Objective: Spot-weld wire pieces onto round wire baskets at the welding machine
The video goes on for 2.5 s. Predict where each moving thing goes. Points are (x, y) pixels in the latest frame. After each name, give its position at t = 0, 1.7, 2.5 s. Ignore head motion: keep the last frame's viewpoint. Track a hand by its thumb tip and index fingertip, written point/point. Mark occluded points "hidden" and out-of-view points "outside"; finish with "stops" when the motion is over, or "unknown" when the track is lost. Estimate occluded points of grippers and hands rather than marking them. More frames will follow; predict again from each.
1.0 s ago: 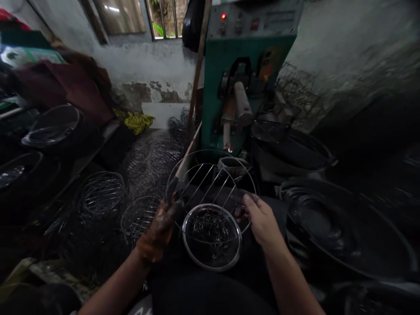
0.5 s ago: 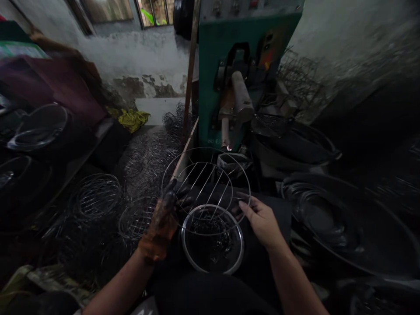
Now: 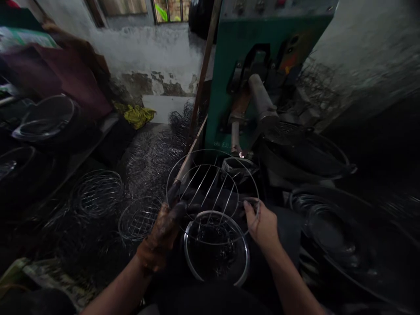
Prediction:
round wire basket: (211, 194) (218, 211) (217, 214)
right hand: (243, 201)/(242, 204) (246, 189)/(248, 197) (253, 193)/(253, 200)

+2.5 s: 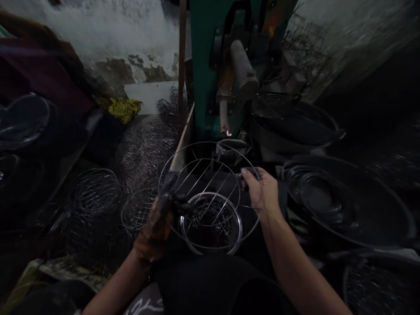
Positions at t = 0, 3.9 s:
round wire basket: (209, 193) (210, 147)
right hand: (241, 169)/(242, 175) (237, 138)/(245, 146)

